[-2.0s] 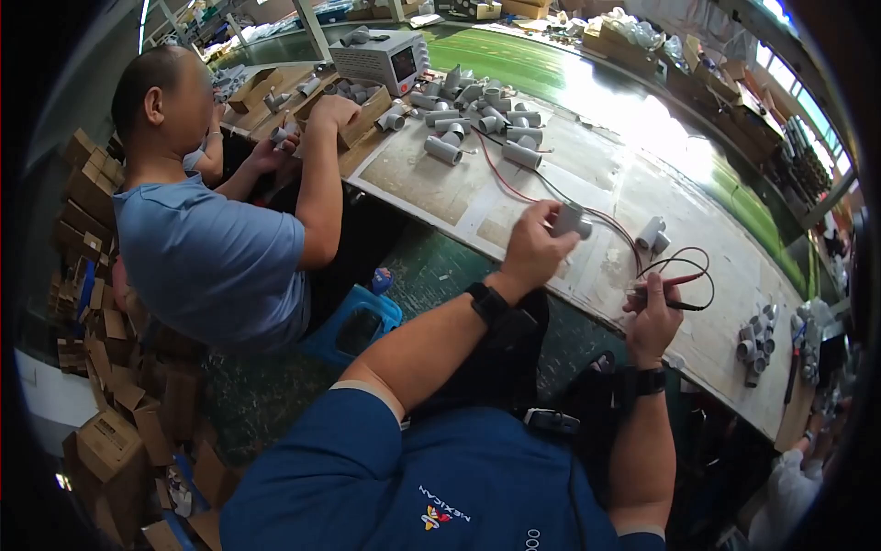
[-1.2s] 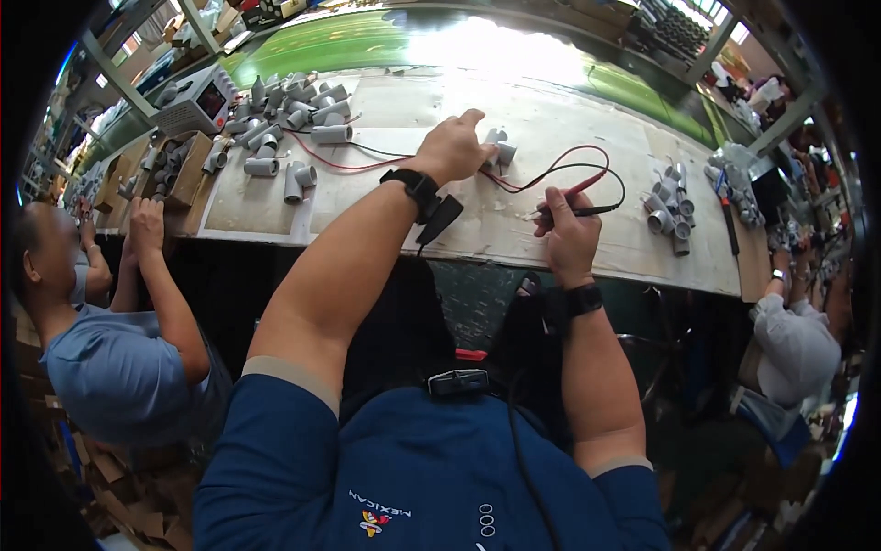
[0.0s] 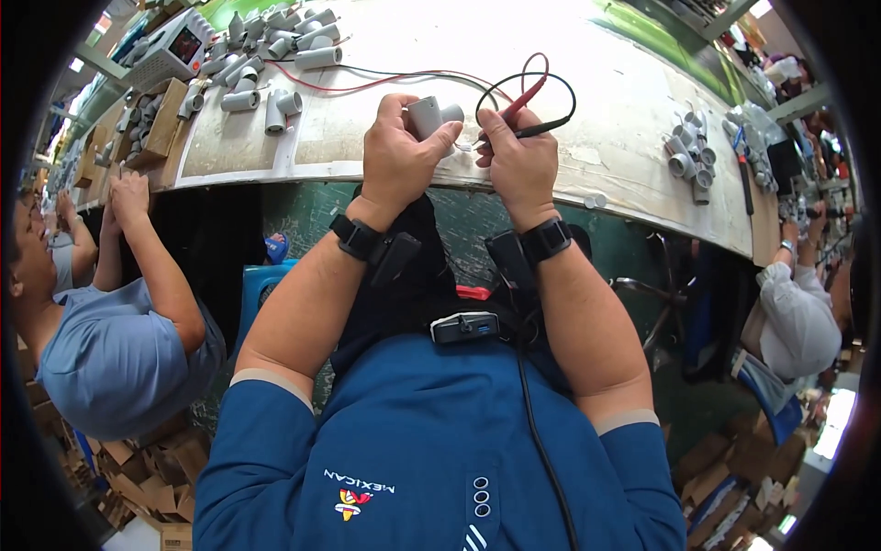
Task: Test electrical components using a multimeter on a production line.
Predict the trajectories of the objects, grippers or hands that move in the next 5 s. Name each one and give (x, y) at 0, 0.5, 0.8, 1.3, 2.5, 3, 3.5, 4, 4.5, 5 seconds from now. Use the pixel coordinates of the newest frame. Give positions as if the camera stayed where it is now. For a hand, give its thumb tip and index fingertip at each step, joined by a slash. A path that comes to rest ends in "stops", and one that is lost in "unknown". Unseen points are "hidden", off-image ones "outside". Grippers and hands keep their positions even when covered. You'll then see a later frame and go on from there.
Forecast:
red and black test probes: (520, 120) (509, 118) (503, 121) (508, 126) (509, 128) (512, 127) (510, 127) (564, 132) (588, 129) (591, 144)
gray T-shaped component: (431, 117) (431, 118) (429, 117) (436, 118) hidden (436, 118) (435, 118) (333, 103) (248, 77) (260, 112)
right hand: (484, 110)/(485, 124) (474, 116)/(477, 125) (472, 118)/(478, 125) (483, 121)/(488, 134) (482, 121)/(487, 133) (482, 122)/(487, 135) (481, 122)/(486, 135) (538, 119)/(535, 130) (555, 123)/(558, 134) (559, 145)/(561, 142)

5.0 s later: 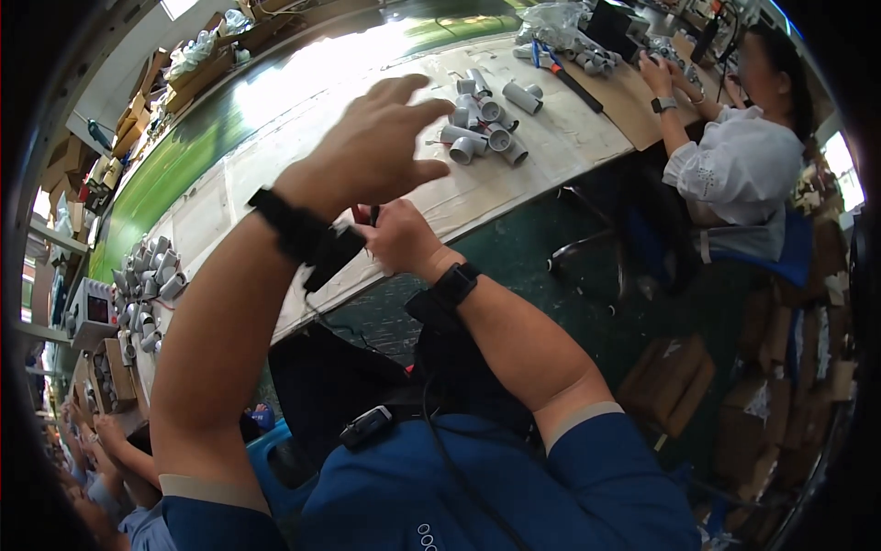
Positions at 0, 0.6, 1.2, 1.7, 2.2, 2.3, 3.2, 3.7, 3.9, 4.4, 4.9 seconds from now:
red and black test probes: (368, 215) (344, 217) (322, 219) (407, 211) stops
bunch of gray T-shaped components: (479, 131) (473, 123) (298, 200) (275, 203) stops
gray T-shaped component: (475, 85) (475, 85) (475, 85) (475, 85) (477, 85) (463, 88) (230, 279) (266, 303) (250, 291) (244, 310) (248, 312)
gray T-shaped component: (523, 96) (523, 96) (523, 96) (523, 96) hidden hidden hidden hidden hidden (274, 302) (275, 293)
left hand: (436, 163)/(449, 105) (488, 168)/(492, 135) (317, 200)/(293, 183) (267, 244)/(240, 207) (277, 287)/(255, 256) (277, 285)/(256, 253) (225, 273)/(220, 258) (280, 318)/(245, 288) (270, 308)/(244, 286) (251, 332)/(230, 301) (245, 316)/(242, 281)
right hand: (353, 232)/(357, 225) (355, 235)/(347, 211) (332, 245)/(341, 235) (427, 203)/(452, 194) (463, 90)/(495, 77) (455, 96)/(477, 82) (251, 286)/(245, 286) (227, 257)/(213, 252) (251, 286)/(236, 278) (301, 294)/(271, 294) (294, 300)/(283, 276)

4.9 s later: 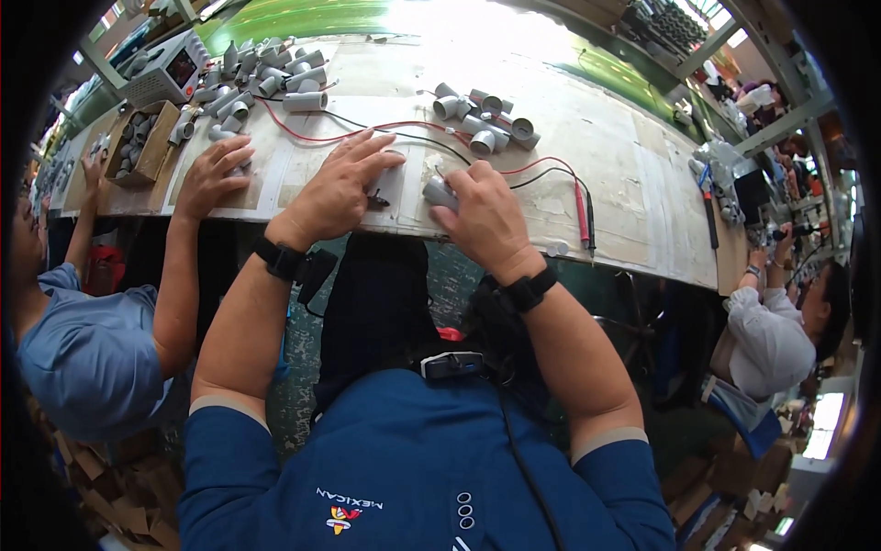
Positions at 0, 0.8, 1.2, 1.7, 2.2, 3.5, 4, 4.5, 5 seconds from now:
gray T-shaped component: (376, 186) (380, 178) (380, 178) (386, 179) (383, 181) (405, 188) (395, 193) stops
left hand: (365, 187)/(396, 156) (383, 206)/(386, 159) (357, 176)/(356, 143) (372, 190)/(365, 151) (375, 211)/(370, 168) (392, 220)/(395, 171) (380, 227)/(383, 169) (384, 231)/(382, 176) (379, 228)/(381, 177)
right hand: (441, 211)/(446, 182) (595, 188)/(600, 196) (607, 181)/(599, 200) (607, 184)/(600, 205) (589, 193)/(596, 201) (577, 223)/(586, 213) (571, 191)/(580, 185) (435, 123)/(441, 89) (429, 134)/(436, 93)

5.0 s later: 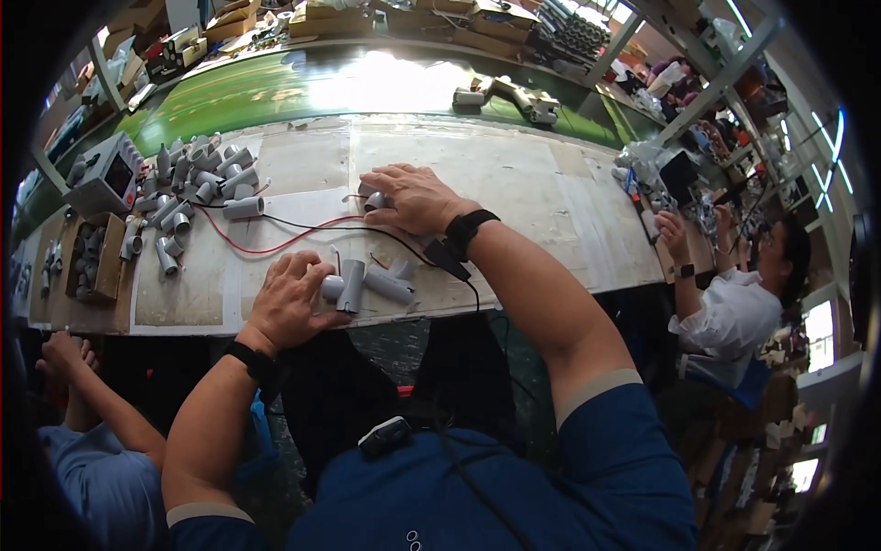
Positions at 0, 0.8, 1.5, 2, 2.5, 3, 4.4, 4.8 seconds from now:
gray T-shaped component: (347, 287) (333, 306) (337, 308) (339, 301) (346, 310) (344, 300) (346, 284) (346, 284)
gray T-shaped component: (469, 98) (469, 98) (469, 98) (469, 98) (374, 93) (374, 190) (344, 195) (320, 289)
gray T-shaped component: hidden (517, 98) (494, 93) (447, 166) stops
left hand: (340, 319)/(331, 271) (325, 331)/(323, 281) (326, 333)/(327, 283) (327, 332)/(327, 279) (331, 339)/(333, 288) (329, 332)/(331, 281) (334, 303)/(294, 237) (344, 312)/(321, 280)
right hand: (367, 220)/(366, 175) (500, 103)/(524, 87) (488, 105)/(489, 88) (428, 139)/(425, 115) (373, 107)/(377, 85) (379, 109)/(381, 93) (364, 221)/(342, 218) (374, 326)/(351, 295)

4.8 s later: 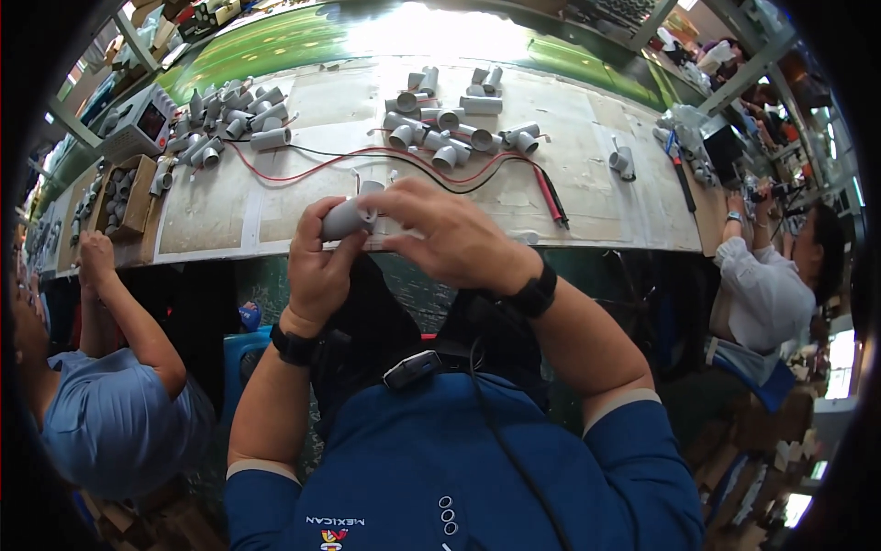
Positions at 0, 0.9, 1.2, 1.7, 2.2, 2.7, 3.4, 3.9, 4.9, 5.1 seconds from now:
red and black test probes: (552, 197) (548, 175) (539, 162) (548, 181) (539, 165) (355, 202) (321, 216) (313, 204) stops
gray T-shaped component: (347, 218) (299, 255) (329, 297) (339, 318) (354, 315) (369, 288) (367, 284) (367, 271) (360, 265) (358, 265)
left hand: (362, 232)/(342, 199) (298, 238)/(303, 232) (303, 270)/(325, 268) (322, 286)/(340, 286) (329, 281)/(343, 278) (333, 260)/(350, 259) (318, 263)/(342, 259) (313, 255)/(338, 250) (307, 251)/(336, 245) (306, 251)/(335, 245)
right hand: (388, 242)/(366, 207) (546, 189)/(547, 186) (522, 164)/(525, 162) (526, 181)/(525, 181) (506, 178)/(507, 175) (333, 226)/(335, 218) (313, 232)/(317, 219) (301, 225)/(306, 212) (308, 232)/(307, 215) (308, 234)/(306, 217)

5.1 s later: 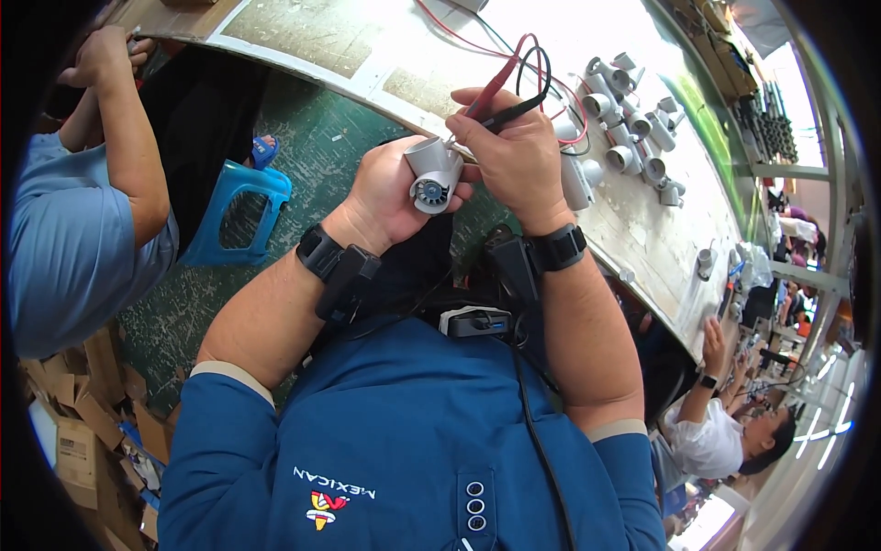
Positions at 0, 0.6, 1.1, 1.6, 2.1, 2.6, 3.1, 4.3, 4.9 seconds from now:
red and black test probes: (498, 105) (500, 107) (510, 109) (521, 105) (511, 100) (501, 106) (493, 105) (475, 107) (625, 87)
gray T-shaped component: (434, 174) (434, 172) (433, 172) (432, 173) (433, 172) (432, 172) (430, 172) (419, 172) (388, 49)
left hand: (423, 135)/(464, 152) (422, 131)/(462, 148) (421, 131)/(462, 148) (421, 132)/(464, 150) (423, 132)/(465, 148) (424, 129)/(459, 146) (422, 132)/(458, 149) (409, 133)/(434, 144) (382, 17)/(381, 25)
right hand: (453, 122)/(457, 101) (452, 122)/(455, 108) (458, 116)/(461, 105) (465, 112)/(470, 106) (461, 109)/(468, 106) (453, 110)/(456, 106) (450, 114)/(453, 108) (439, 114)/(440, 114) (585, 69)/(576, 65)

